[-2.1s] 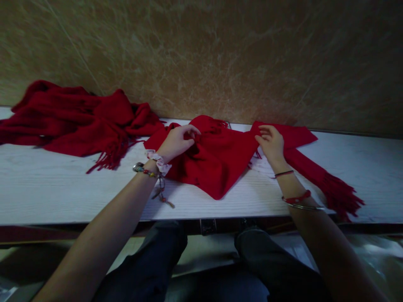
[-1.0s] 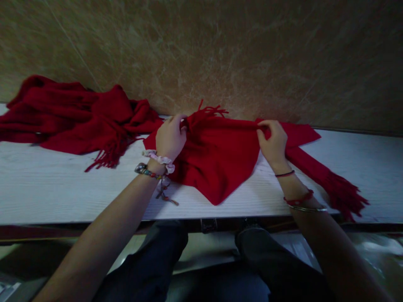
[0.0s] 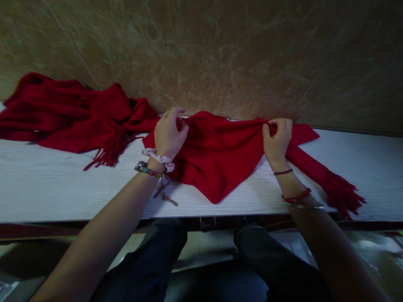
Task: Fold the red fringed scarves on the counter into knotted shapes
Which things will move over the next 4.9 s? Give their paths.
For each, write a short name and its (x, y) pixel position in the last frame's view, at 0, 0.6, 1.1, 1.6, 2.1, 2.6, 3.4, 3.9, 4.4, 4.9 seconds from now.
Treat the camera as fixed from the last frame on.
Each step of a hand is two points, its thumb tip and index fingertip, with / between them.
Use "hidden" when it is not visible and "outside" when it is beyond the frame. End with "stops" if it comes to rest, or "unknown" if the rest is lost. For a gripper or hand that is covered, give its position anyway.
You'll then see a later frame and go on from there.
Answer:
red fringed scarf: (211, 156) (211, 157) (211, 156) (212, 155) (211, 156) (211, 156) (211, 147) (211, 151) stops
left hand: (184, 125)/(185, 113) (193, 137)/(193, 116) (178, 130)/(173, 99) unknown
right hand: (265, 126)/(263, 126) (258, 132)/(256, 132) (252, 141)/(251, 137) (258, 136)/(257, 134) (236, 150)/(234, 147) (247, 145)/(245, 146) (258, 120)/(257, 119) (247, 148)/(246, 148) (248, 143)/(248, 138) (248, 138)/(246, 135)

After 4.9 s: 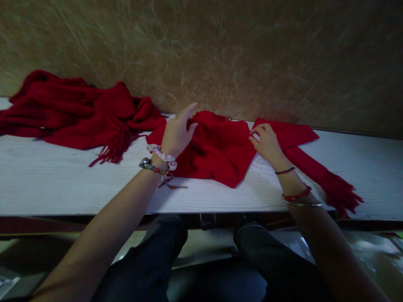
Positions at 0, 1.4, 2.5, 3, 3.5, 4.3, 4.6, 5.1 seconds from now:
red fringed scarf: (213, 149) (219, 163) (219, 153) stops
left hand: (195, 125)/(196, 105) (223, 145)/(235, 127) (211, 138)/(213, 135) (213, 136)/(213, 137) (211, 135)/(212, 135) (214, 138)/(215, 138) stops
right hand: (249, 138)/(247, 134) (225, 146)/(218, 142) (252, 133)/(247, 129) (239, 139)/(236, 139) (236, 136)/(236, 138) (232, 143)/(230, 142) (232, 144)/(231, 143) (228, 146)/(227, 142)

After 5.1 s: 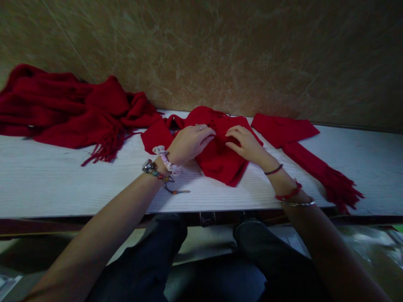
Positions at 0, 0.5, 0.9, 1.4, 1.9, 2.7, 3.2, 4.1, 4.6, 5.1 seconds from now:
red fringed scarf: (218, 151) (214, 146) (219, 152) (212, 143) (212, 145) (209, 147) (206, 143) (218, 131) (215, 148) (210, 153)
left hand: (212, 136)/(214, 136) (193, 123)/(197, 121) (215, 145)/(218, 137) (183, 105)/(187, 115) (199, 113)/(199, 123) (197, 110)/(198, 120) (178, 92)/(175, 111) (178, 100)/(179, 113) (204, 122)/(201, 130) (207, 125)/(204, 132)
right hand: (226, 142)/(225, 138) (243, 133)/(242, 134) (234, 134)/(233, 135) (239, 135)/(243, 136) (234, 139)/(231, 125) (223, 158)/(218, 149) (236, 157)/(241, 163) (325, 106)/(322, 99) (236, 146)/(230, 123) (218, 143)/(219, 129)

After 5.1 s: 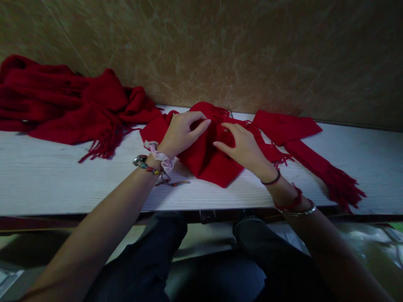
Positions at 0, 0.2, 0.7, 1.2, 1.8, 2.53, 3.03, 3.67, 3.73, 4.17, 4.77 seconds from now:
red fringed scarf: (211, 151) (216, 148) (219, 149) (218, 151) (218, 150) (224, 142) (237, 143) (252, 129) (252, 133) (254, 143) (234, 149)
left hand: (209, 121)/(205, 129) (208, 122)/(205, 128) (213, 132)/(212, 134) (216, 134)/(215, 135) (214, 134)/(214, 134) (198, 124)/(201, 124) (211, 144)/(216, 124) (145, 71)/(151, 70) (133, 53)/(136, 44) (236, 158)/(245, 142) (202, 135)/(208, 112)
right hand: (219, 140)/(220, 126) (232, 132)/(227, 131) (239, 143)/(238, 130) (231, 140)/(229, 139) (228, 143)/(225, 139) (257, 122)/(251, 123) (284, 107)/(284, 107) (386, 83)/(377, 88) (390, 85)/(382, 90) (286, 101)/(286, 107) (264, 121)/(264, 124)

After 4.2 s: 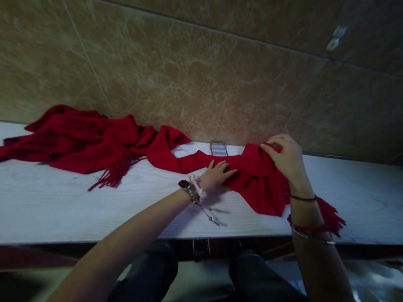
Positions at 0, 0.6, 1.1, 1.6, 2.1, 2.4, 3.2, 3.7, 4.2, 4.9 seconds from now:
red fringed scarf: (242, 174) (227, 179) (225, 179) (221, 181) (221, 181) (220, 181) (220, 181) (220, 176) (220, 178) (225, 176)
left hand: (229, 187)/(236, 172) (199, 166)/(205, 148) (212, 162)/(215, 159) (214, 163)/(213, 163) (212, 161)/(212, 161) (213, 161)/(213, 160) (215, 162)/(212, 161) (207, 155)/(209, 153) (211, 163)/(212, 162) (213, 163)/(209, 163)
right hand: (262, 144)/(263, 148) (250, 156)/(250, 158) (254, 152)/(254, 154) (232, 168)/(229, 165) (232, 164)/(231, 165) (230, 168)/(229, 163) (228, 168)/(227, 161) (248, 157)/(248, 158) (229, 166)/(227, 167) (240, 166)/(241, 155)

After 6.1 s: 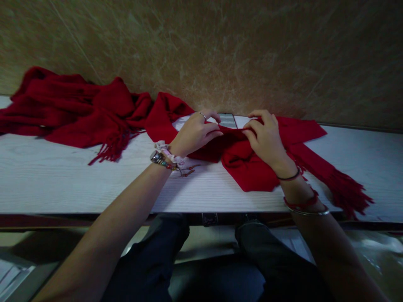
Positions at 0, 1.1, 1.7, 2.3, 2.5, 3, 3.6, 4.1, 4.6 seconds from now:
left hand: (222, 134)/(219, 134) (220, 132)/(219, 132) (221, 133)/(220, 133) (222, 131)/(219, 132) (221, 132)/(218, 132) (211, 126)/(213, 126) (216, 128)/(215, 127) (222, 128)/(220, 128) (223, 130)/(221, 129)
right hand: (245, 130)/(241, 131) (236, 135)/(236, 134) (234, 138)/(232, 132) (242, 133)/(236, 132) (249, 127)/(244, 127) (264, 117)/(260, 117) (258, 131)/(255, 133) (237, 139)/(234, 133) (238, 138)/(243, 137)

